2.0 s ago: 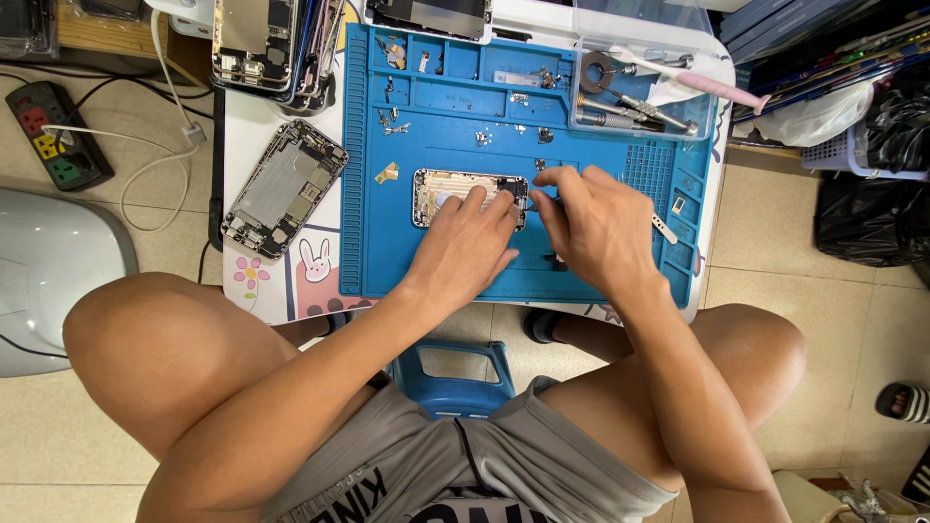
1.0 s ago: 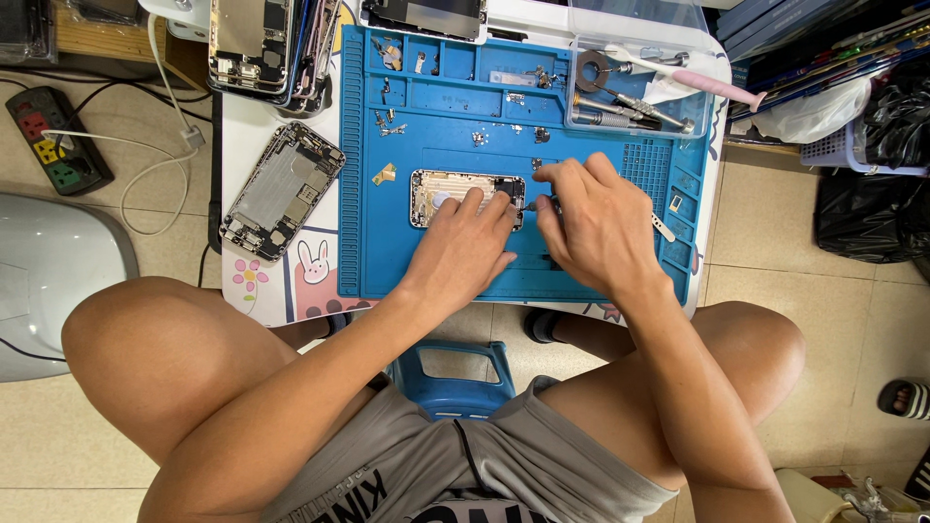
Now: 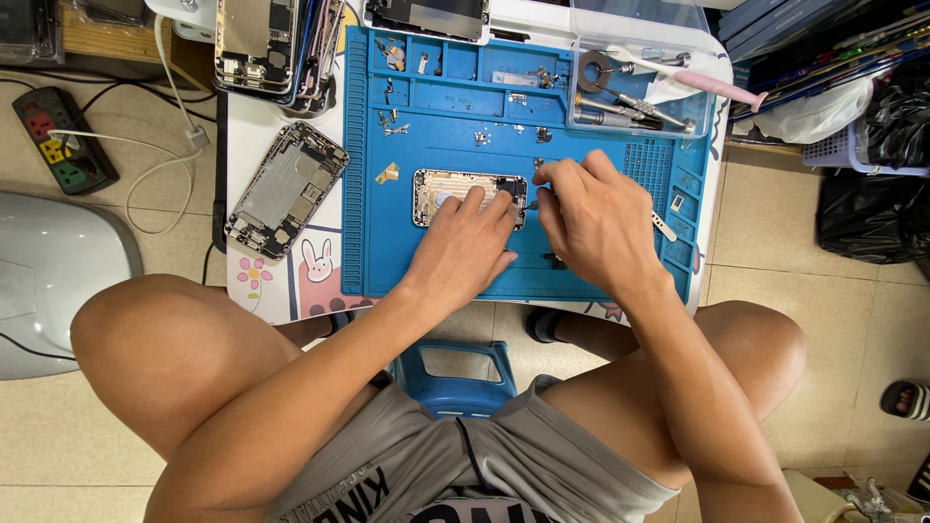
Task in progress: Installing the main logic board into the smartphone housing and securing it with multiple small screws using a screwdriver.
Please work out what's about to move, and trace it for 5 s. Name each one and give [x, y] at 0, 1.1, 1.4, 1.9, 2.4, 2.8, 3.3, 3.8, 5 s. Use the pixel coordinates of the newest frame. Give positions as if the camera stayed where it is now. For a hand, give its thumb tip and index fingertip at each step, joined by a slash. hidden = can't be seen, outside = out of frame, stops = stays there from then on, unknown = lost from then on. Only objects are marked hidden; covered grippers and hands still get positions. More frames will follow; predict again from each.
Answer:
blue metal precision screwdriver: [545, 203] [529, 190] [543, 188] [588, 199] [577, 204] [582, 205] [584, 195] [581, 196] [621, 195]
left hand: [510, 256]/[510, 211] [506, 258]/[507, 217] [506, 256]/[510, 216] [509, 253]/[510, 215] [493, 241]/[499, 225] [508, 251]/[497, 263] [507, 252]/[500, 264] [510, 250]/[508, 255] [520, 198]/[534, 203]
right hand: [545, 184]/[542, 180] [523, 186]/[525, 179] [532, 183]/[536, 178] [569, 186]/[580, 169] [553, 199]/[567, 196] [558, 202]/[570, 201] [556, 201]/[574, 178] [555, 201]/[574, 180] [600, 186]/[593, 185]

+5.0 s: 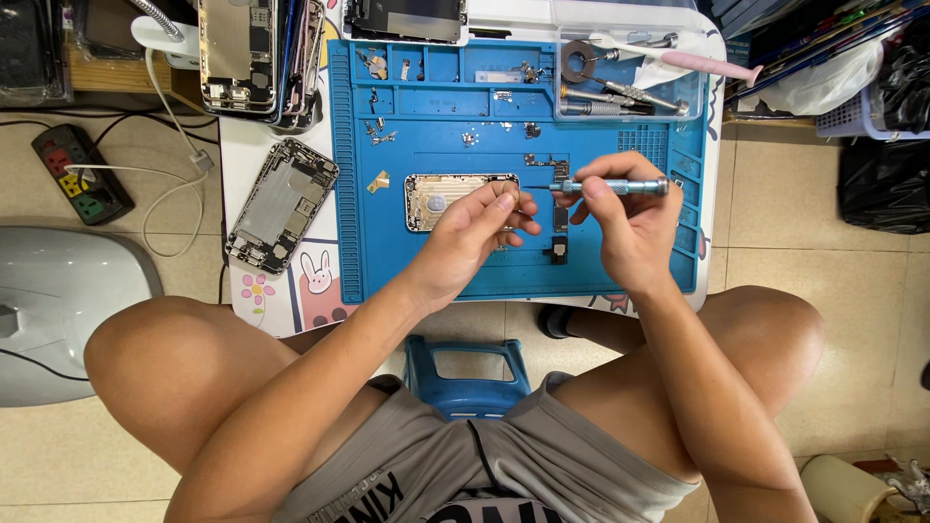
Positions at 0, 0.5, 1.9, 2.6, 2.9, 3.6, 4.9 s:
blue metal precision screwdriver: [607, 187] [598, 200] [607, 195] [561, 181] [554, 184] [550, 185] [540, 189]
left hand: [507, 198]/[522, 202] [505, 197]/[520, 200] [501, 194]/[515, 197] [498, 233]/[498, 214] [505, 239]/[499, 213] [507, 245]/[499, 213] [505, 250]/[498, 214]
right hand: [584, 181]/[578, 179] [581, 192]/[574, 193] [587, 185]/[580, 189] [537, 176]/[541, 187] [533, 179]/[538, 188] [531, 182]/[537, 190] [529, 174]/[524, 167]

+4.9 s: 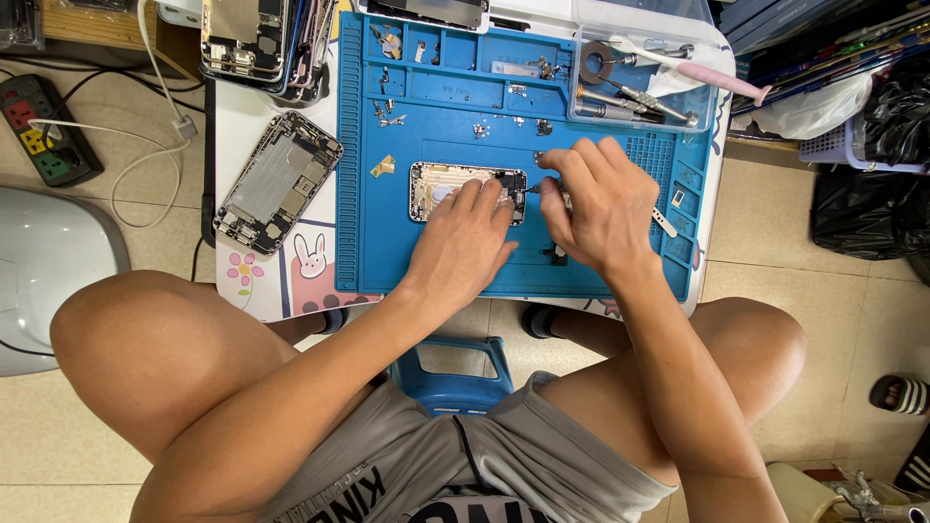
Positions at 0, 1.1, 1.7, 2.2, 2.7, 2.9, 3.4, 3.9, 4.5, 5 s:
blue metal precision screwdriver: [555, 187] [551, 180] [532, 182] stops
left hand: [509, 246]/[505, 210] [502, 240]/[503, 210] [502, 228]/[504, 196] [510, 229]/[509, 192] [519, 228]/[511, 189] stops
right hand: [545, 171]/[541, 164] [535, 173]/[544, 170] [536, 181]/[538, 179] [537, 180]/[547, 187] [538, 182]/[543, 182] [545, 178]/[550, 181] [533, 182]/[538, 166] [535, 183]/[539, 176] stops

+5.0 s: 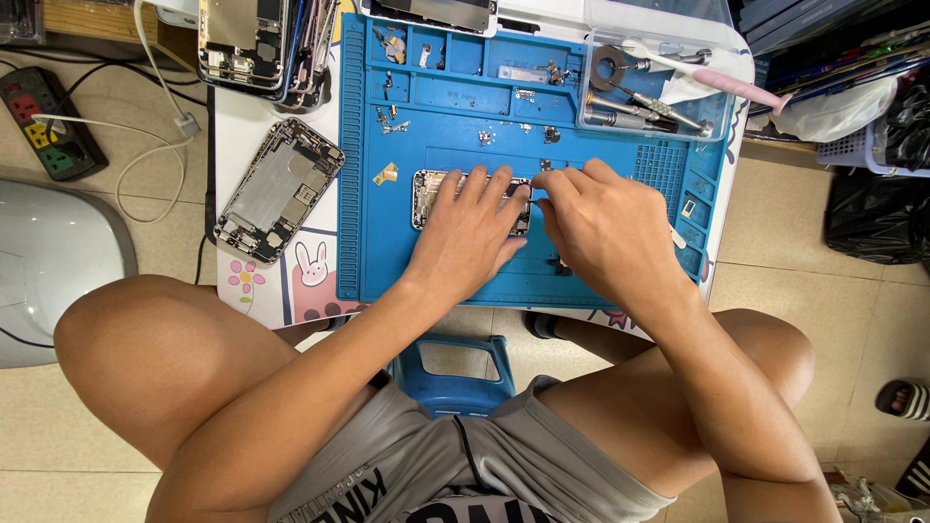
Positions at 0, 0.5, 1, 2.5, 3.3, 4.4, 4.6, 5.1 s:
blue metal precision screwdriver: [541, 199] [546, 200] [563, 204] [664, 181] [678, 173] [716, 181] [728, 139] [700, 156]
left hand: [524, 241]/[521, 193] [522, 243]/[514, 193] [518, 240]/[506, 190] [524, 221]/[515, 186] [525, 238]/[521, 201] [505, 246]/[497, 253] [507, 242]/[502, 246] [499, 247]/[502, 239]
right hand: [546, 193]/[549, 192] [549, 193]/[550, 187] [555, 196]/[556, 179] [663, 186]/[660, 161] [669, 181]/[650, 175] [702, 163]/[702, 146] [736, 153]/[735, 135] [692, 179]/[702, 163]

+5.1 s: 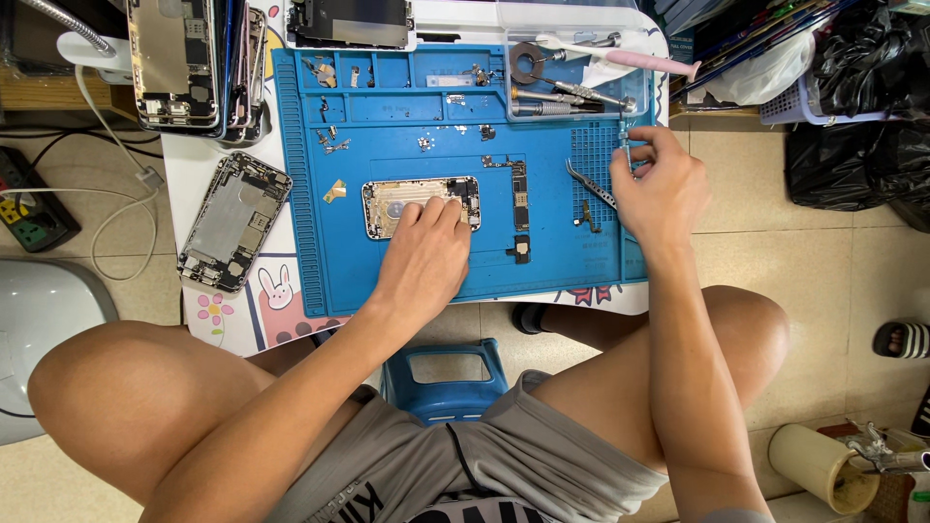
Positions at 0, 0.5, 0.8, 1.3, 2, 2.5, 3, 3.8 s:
blue metal precision screwdriver: [625, 134] [616, 132] [616, 132] [611, 152] stops
left hand: [454, 247]/[456, 239] [451, 243]/[457, 239] [465, 250]/[463, 237] [470, 209]/[474, 219] [464, 213]/[467, 214] [460, 207]/[472, 212] [462, 207]/[467, 215] [454, 251]/[461, 217]
right hand: [623, 156]/[629, 140] [611, 143]/[627, 129] [616, 136]/[630, 124] [481, 212]/[475, 199] [473, 210]/[473, 203] [471, 210]/[472, 204] [472, 209]/[472, 203] [479, 209]/[474, 199]

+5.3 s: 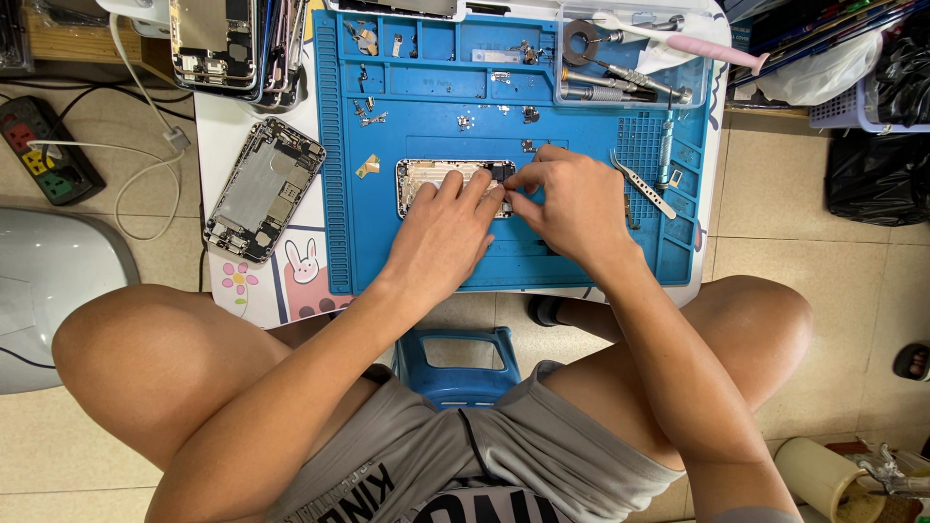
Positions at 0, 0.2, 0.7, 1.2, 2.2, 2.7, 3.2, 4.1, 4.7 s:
blue metal precision screwdriver: [666, 145] [666, 145] [666, 136] [667, 128] [664, 106] [658, 113] [659, 141] [639, 190] [639, 212]
left hand: [485, 234]/[498, 195] [486, 231]/[499, 195] [487, 237]/[495, 194] [466, 202]/[461, 214] [471, 234]/[478, 258] [496, 229]/[496, 224] [490, 172]/[481, 188] [526, 194]/[538, 188] [535, 208]/[545, 197]
right hand: [509, 189]/[516, 187] [508, 187]/[517, 187] [577, 145]/[574, 143] [658, 140]/[676, 138] [668, 118]/[661, 115] [665, 120]/[649, 107] [602, 173]/[652, 114] [604, 190]/[600, 181] [580, 202]/[587, 201]

